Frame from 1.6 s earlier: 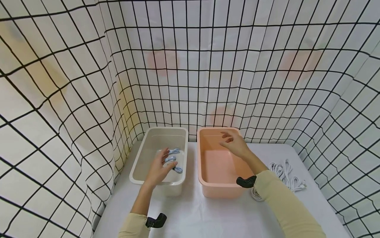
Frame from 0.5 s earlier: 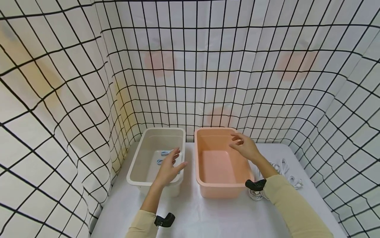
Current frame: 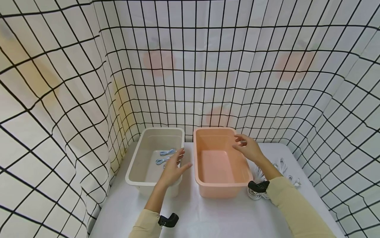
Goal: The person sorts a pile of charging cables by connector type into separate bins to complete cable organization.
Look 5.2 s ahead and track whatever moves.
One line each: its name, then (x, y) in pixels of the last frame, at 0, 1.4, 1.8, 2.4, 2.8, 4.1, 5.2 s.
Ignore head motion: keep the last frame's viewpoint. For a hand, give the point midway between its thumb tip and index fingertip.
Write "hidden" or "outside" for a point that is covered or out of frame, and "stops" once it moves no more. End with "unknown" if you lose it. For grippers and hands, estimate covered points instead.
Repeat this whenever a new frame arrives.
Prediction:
left hand: (190, 155) (203, 158) (207, 160) (205, 171) stops
right hand: (236, 140) (249, 143) (252, 143) (257, 145) (264, 148) (276, 162) (272, 183)

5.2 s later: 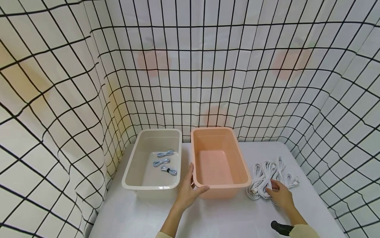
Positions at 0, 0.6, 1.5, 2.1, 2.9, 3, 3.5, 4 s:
white coiled charging cable: (268, 177) (268, 177) (274, 175) (273, 166) (259, 151) (257, 150) (245, 149) (235, 148)
right hand: (271, 183) (274, 183) (282, 176) (284, 168) (270, 154) (268, 153) (255, 150) (245, 149)

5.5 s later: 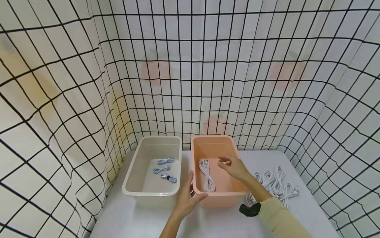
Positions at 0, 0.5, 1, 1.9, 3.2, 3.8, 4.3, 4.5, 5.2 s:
right hand: (220, 159) (224, 159) (231, 158) (246, 158) (274, 172) (283, 179) (285, 188) (283, 189) (287, 189)

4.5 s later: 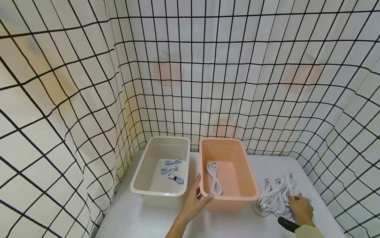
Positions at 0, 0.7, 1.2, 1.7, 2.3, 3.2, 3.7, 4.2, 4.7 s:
white coiled charging cable: (290, 187) (290, 188) (293, 185) (291, 174) (287, 165) (269, 157) (259, 153) (246, 152) (224, 179)
right hand: (294, 197) (299, 197) (301, 190) (299, 178) (296, 169) (280, 160) (270, 157) (255, 155) (244, 159)

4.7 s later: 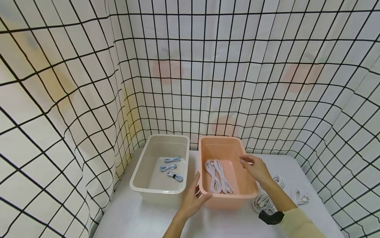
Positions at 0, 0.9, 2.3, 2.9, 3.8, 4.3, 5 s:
right hand: (242, 158) (249, 160) (271, 174) (274, 180) (277, 191) (274, 194) (285, 194)

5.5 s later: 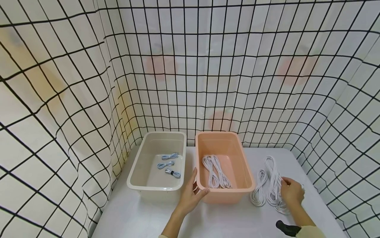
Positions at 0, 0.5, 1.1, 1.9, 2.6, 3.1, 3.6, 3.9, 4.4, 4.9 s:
thick white coiled charging cable: (274, 180) (274, 170) (269, 159) (247, 151) (224, 170) stops
right hand: (285, 179) (285, 170) (280, 159) (258, 150) (245, 146) (249, 149) (259, 154) (263, 161) (266, 170) (266, 182)

